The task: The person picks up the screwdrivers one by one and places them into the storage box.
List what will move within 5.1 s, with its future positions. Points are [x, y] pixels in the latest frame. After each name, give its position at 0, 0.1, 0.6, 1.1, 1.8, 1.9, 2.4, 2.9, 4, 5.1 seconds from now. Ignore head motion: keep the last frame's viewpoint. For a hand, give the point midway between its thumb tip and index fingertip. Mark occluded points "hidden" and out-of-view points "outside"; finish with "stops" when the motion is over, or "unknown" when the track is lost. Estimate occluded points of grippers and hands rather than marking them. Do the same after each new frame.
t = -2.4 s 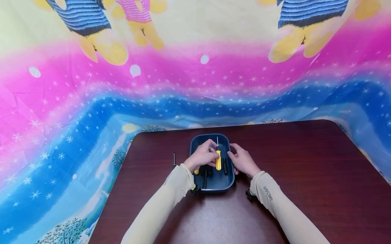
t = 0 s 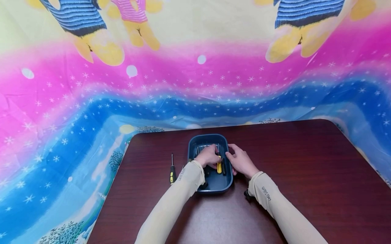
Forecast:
black and yellow screwdriver: [173, 171] [173, 171] [173, 171] [173, 171] [173, 171] [173, 171] [173, 171] [174, 173] [171, 168] [180, 156]
left hand: [222, 157] [222, 158] [222, 157] [219, 151] [181, 157] [177, 160] [174, 170] [176, 172] [173, 167] [182, 154]

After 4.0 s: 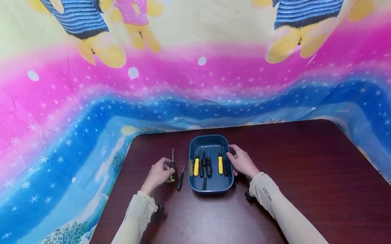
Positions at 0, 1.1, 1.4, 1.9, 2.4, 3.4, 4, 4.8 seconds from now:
black and yellow screwdriver: [172, 167] [180, 155] [187, 152] [193, 148] [200, 150] [211, 156] [214, 159] [216, 165]
left hand: [174, 168] [183, 154] [189, 151] [195, 148] [203, 148] [215, 156] [218, 158] [218, 158]

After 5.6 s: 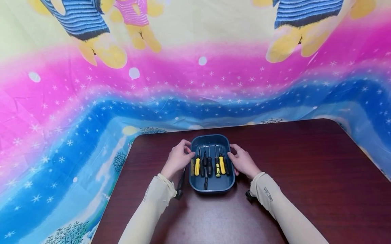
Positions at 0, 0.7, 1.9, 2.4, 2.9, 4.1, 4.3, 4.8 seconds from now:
small black screwdriver: [182, 179] [182, 179] [184, 173] [181, 165] [187, 156] [208, 152] [210, 153] [213, 157]
left hand: [195, 149] [184, 168] [183, 173] [182, 164] [189, 155] [207, 150] [210, 151] [213, 152]

